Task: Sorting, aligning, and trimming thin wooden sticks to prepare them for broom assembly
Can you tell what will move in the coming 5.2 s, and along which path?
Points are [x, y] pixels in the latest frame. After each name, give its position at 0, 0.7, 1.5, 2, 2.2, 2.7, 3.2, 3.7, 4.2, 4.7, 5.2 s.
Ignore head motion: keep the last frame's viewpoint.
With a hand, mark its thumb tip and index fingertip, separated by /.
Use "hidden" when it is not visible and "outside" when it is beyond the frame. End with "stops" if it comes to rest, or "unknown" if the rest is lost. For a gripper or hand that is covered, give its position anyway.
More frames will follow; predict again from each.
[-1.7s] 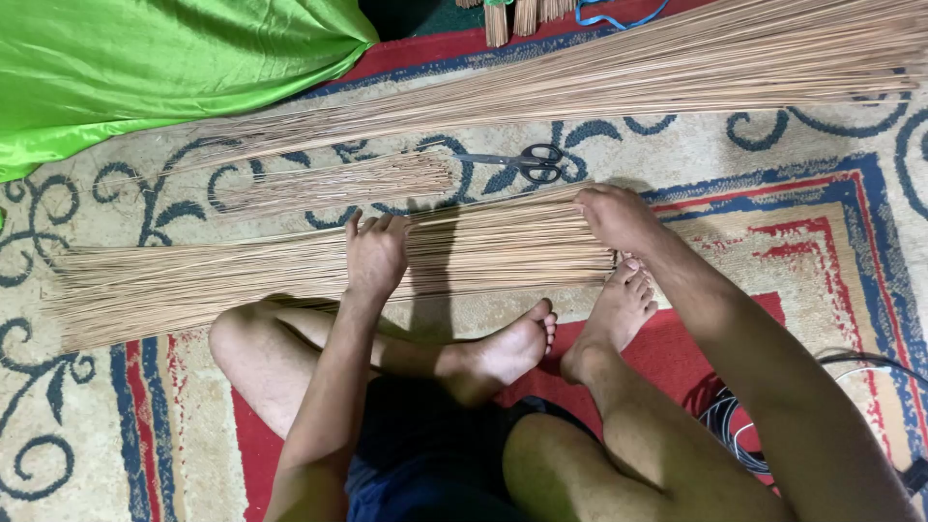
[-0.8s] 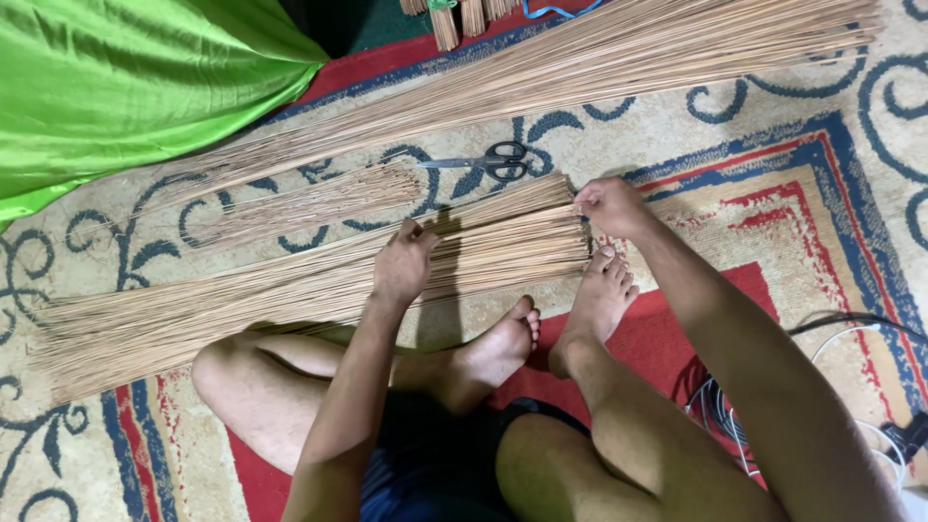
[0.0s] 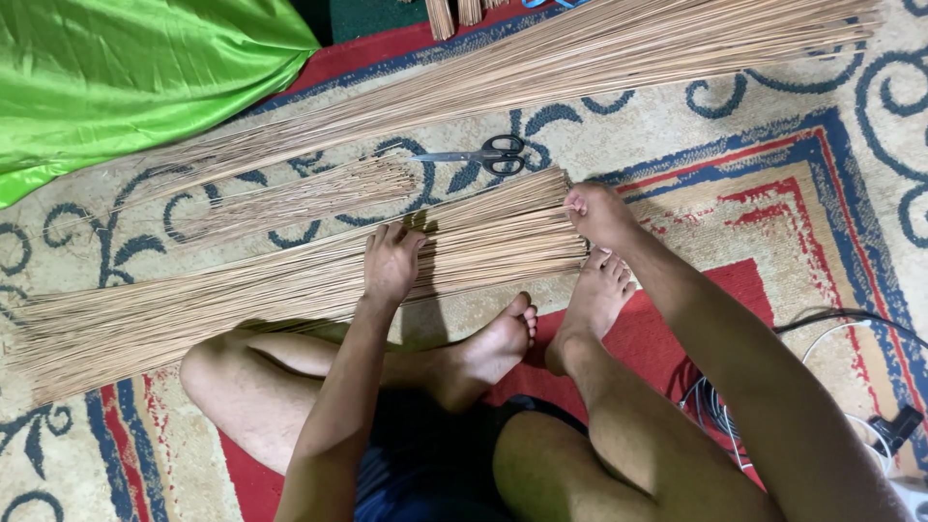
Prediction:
left hand: [423, 241]/[420, 242] [423, 245]/[419, 246] [423, 244]/[419, 244] [431, 241]/[428, 242] [431, 242]/[428, 243] [430, 240]/[412, 210] stops
right hand: [569, 212]/[563, 203] [566, 216]/[565, 217] [577, 212]/[575, 209] [582, 211]/[575, 202] [583, 213]/[574, 203] [577, 174]/[576, 178] [578, 158]/[582, 190] [587, 173]/[582, 210] [575, 177]/[590, 212] [580, 186]/[591, 220] [575, 199]/[585, 234]

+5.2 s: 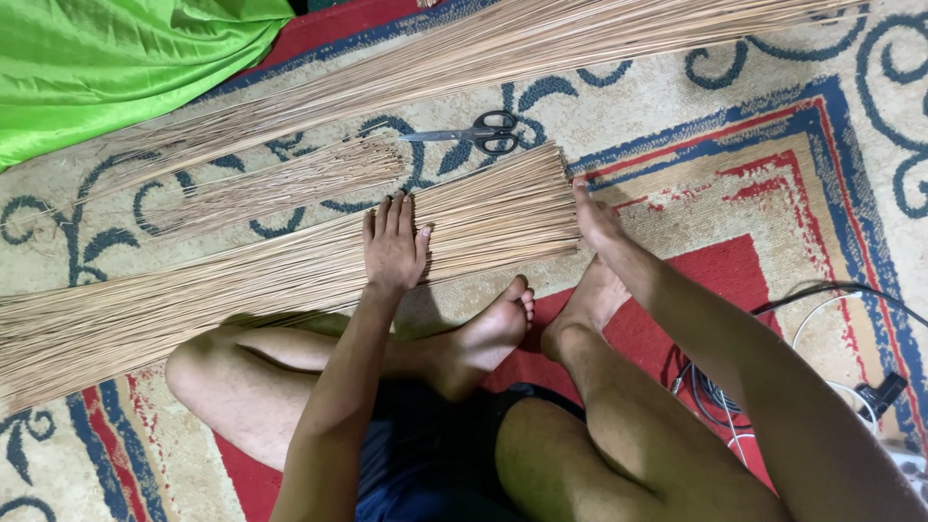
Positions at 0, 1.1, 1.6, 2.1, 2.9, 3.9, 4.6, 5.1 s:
long thin wooden stick: hidden hidden hidden hidden hidden [344, 95] [491, 145] [470, 179]
left hand: [431, 228]/[409, 198] [430, 230]/[406, 201] [323, 150]/[307, 140] [332, 157]/[324, 156] [310, 135]/[301, 128] [325, 124]/[313, 117] [342, 203]/[349, 202] [409, 204]/[412, 203]
right hand: [574, 182]/[583, 217] [556, 153]/[583, 155] [407, 140]/[423, 111] [371, 115]/[366, 102] [353, 107]/[351, 103] [348, 111]/[346, 102] [478, 159]/[478, 158] [471, 183]/[472, 181]

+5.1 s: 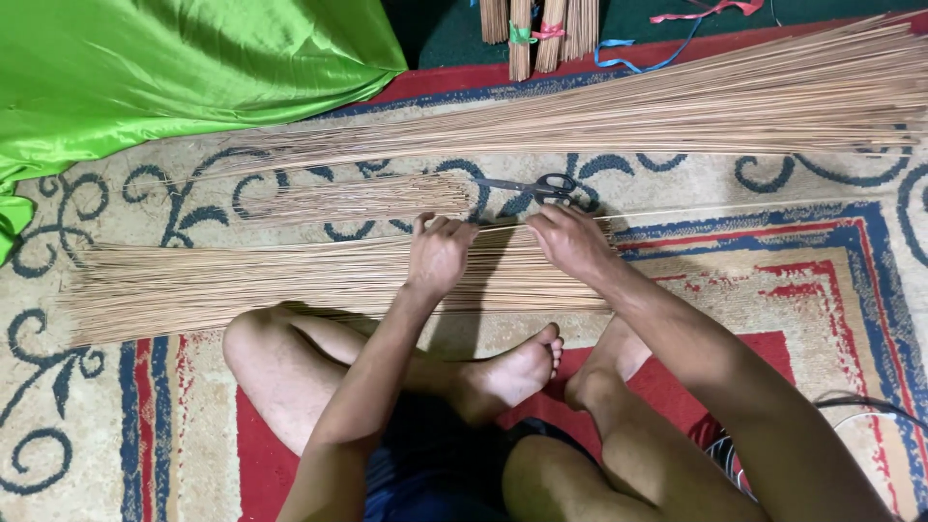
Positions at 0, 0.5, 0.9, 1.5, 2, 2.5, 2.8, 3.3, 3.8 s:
long thin wooden stick: [529, 223] [500, 240] [451, 241] [401, 258] [373, 235] [376, 253] [378, 256] [374, 256] [372, 248]
left hand: [472, 234]/[474, 234] [492, 248]/[488, 247] [445, 246]/[443, 248] [509, 253]/[503, 253] [458, 231]/[455, 231] [481, 247]/[481, 249] [480, 254]/[482, 255] [473, 256]/[474, 255] [461, 242]/[469, 239]
right hand: [529, 228]/[530, 226] [534, 241]/[537, 241] [553, 237]/[556, 238] [517, 252]/[522, 253] [607, 222]/[606, 218] [609, 245]/[609, 243] [614, 254]/[614, 251] [604, 253]/[605, 254] [608, 241]/[605, 232]

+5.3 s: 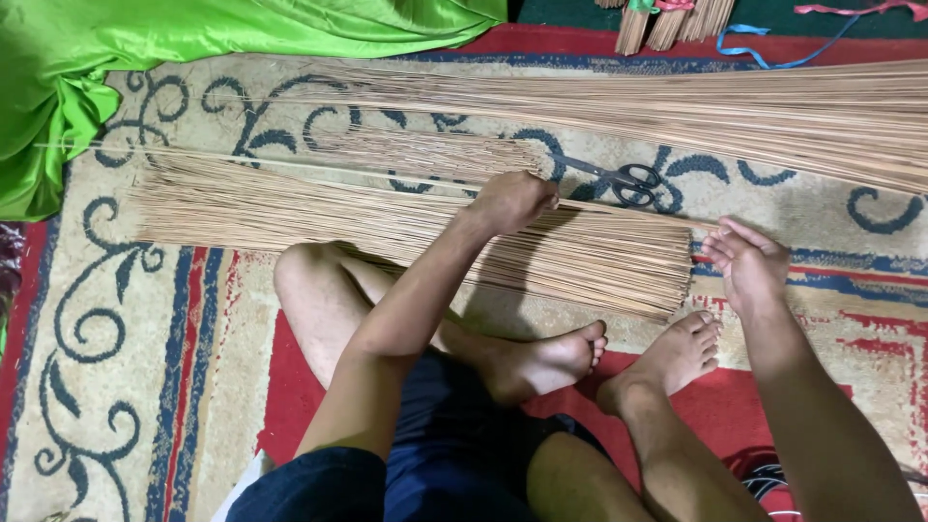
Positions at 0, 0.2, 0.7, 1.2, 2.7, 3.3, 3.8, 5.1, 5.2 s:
few long thin wooden sticks: [384, 175] [367, 172] [412, 200] [469, 209] [597, 235] [653, 244] [684, 259] [708, 280] [708, 278]
left hand: [550, 200]/[543, 210] [552, 208]/[551, 216] [571, 240]/[573, 245] [553, 237]/[556, 242] [528, 240]/[535, 238] [515, 229]/[520, 229] [530, 236]/[535, 237] [518, 216]/[525, 197] [514, 213]/[522, 199]
right hand: [719, 234]/[722, 219] [697, 223]/[711, 200] [611, 251]/[602, 248] [621, 249]/[614, 250] [628, 254]/[626, 255] [660, 255]/[659, 257] [642, 258]/[633, 260] [575, 241]/[573, 250] [569, 234]/[563, 244]

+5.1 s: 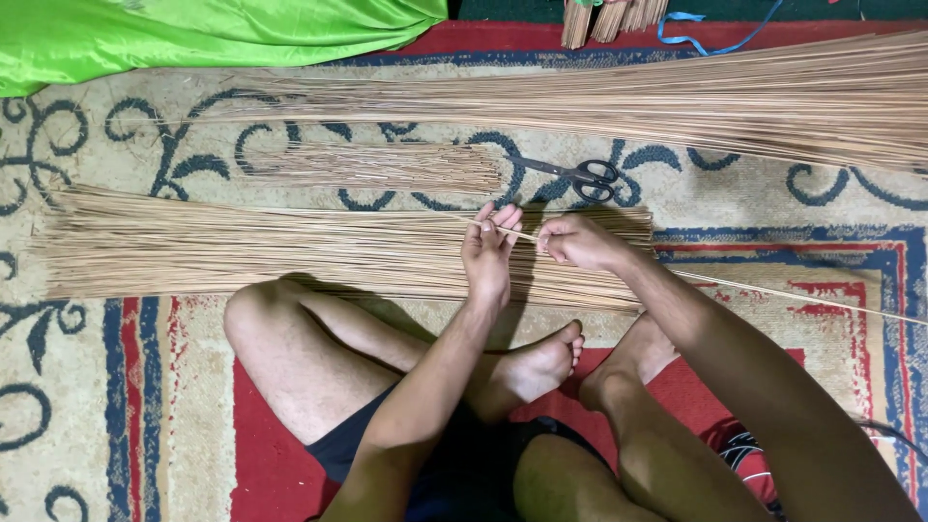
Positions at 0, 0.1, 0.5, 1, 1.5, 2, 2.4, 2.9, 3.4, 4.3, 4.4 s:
black-handled scissors: [574, 175] [574, 175] [565, 175] [568, 169] [490, 173] [472, 162] [468, 161] [473, 166] [485, 172] [501, 138] [529, 146]
few long thin wooden sticks: [682, 274] [681, 271] [655, 259] [635, 247] [629, 259] [614, 255] [612, 254] [613, 257] [609, 250] stops
left hand: [486, 225]/[490, 205] [480, 222]/[487, 206] [472, 220]/[474, 201] [461, 194]/[464, 178] [472, 196]/[478, 186] [476, 192]/[482, 177] [478, 191]/[485, 173] [483, 195]/[491, 180] [483, 198]/[490, 183] [473, 199]/[478, 187] [470, 203]/[476, 189]
right hand: [548, 247]/[547, 256] [540, 240]/[535, 250] [592, 195]/[599, 179] [591, 199]/[596, 177] [513, 194]/[528, 180] [498, 170]/[514, 163] [490, 170]/[509, 160] [503, 166]/[512, 156] [506, 181]/[515, 161] [523, 157]/[527, 150] [551, 165]/[561, 160]

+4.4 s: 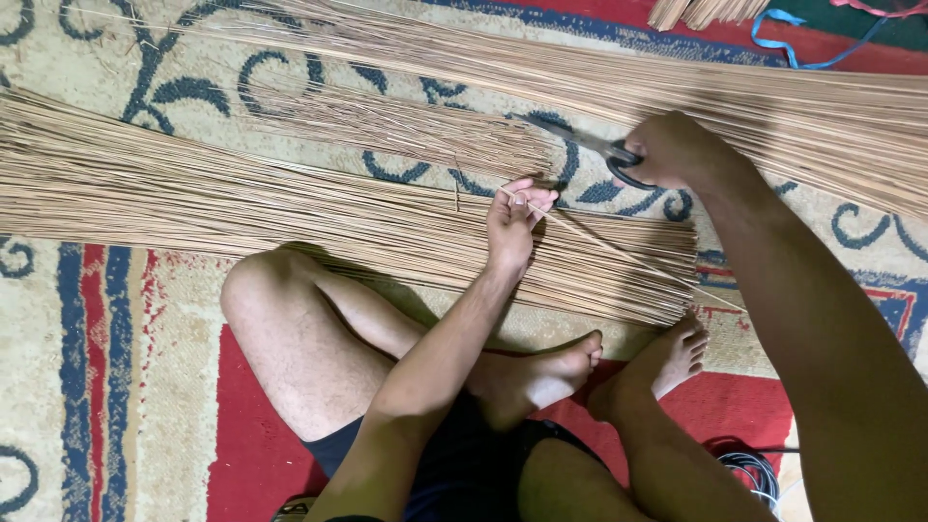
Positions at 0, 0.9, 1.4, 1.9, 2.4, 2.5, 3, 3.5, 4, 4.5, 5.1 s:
black-handled scissors: [603, 148] [629, 171] stops
few long thin wooden sticks: [667, 274] [743, 314] [751, 308] [753, 305] [712, 316] [710, 311] [626, 258] [548, 241] [488, 243] [458, 223] [431, 233]
left hand: [517, 195]/[527, 181] [475, 179]/[479, 162] [564, 221]/[573, 193] [520, 229]/[513, 230] [610, 288]/[608, 282] [596, 278]/[588, 274] [536, 251]/[526, 251] [526, 248]/[520, 247] [565, 271]/[562, 266] [550, 233]/[549, 235] [541, 262]/[537, 255]
right hand: [627, 176]/[636, 171] [598, 245]/[590, 252] [590, 242]/[581, 243] [632, 270]/[624, 265] [608, 282]/[604, 276] [613, 283]/[608, 278] [653, 272]/[652, 271] [647, 268]/[640, 265] [609, 276]/[612, 271] [723, 274]/[716, 263] [681, 288]/[685, 285]

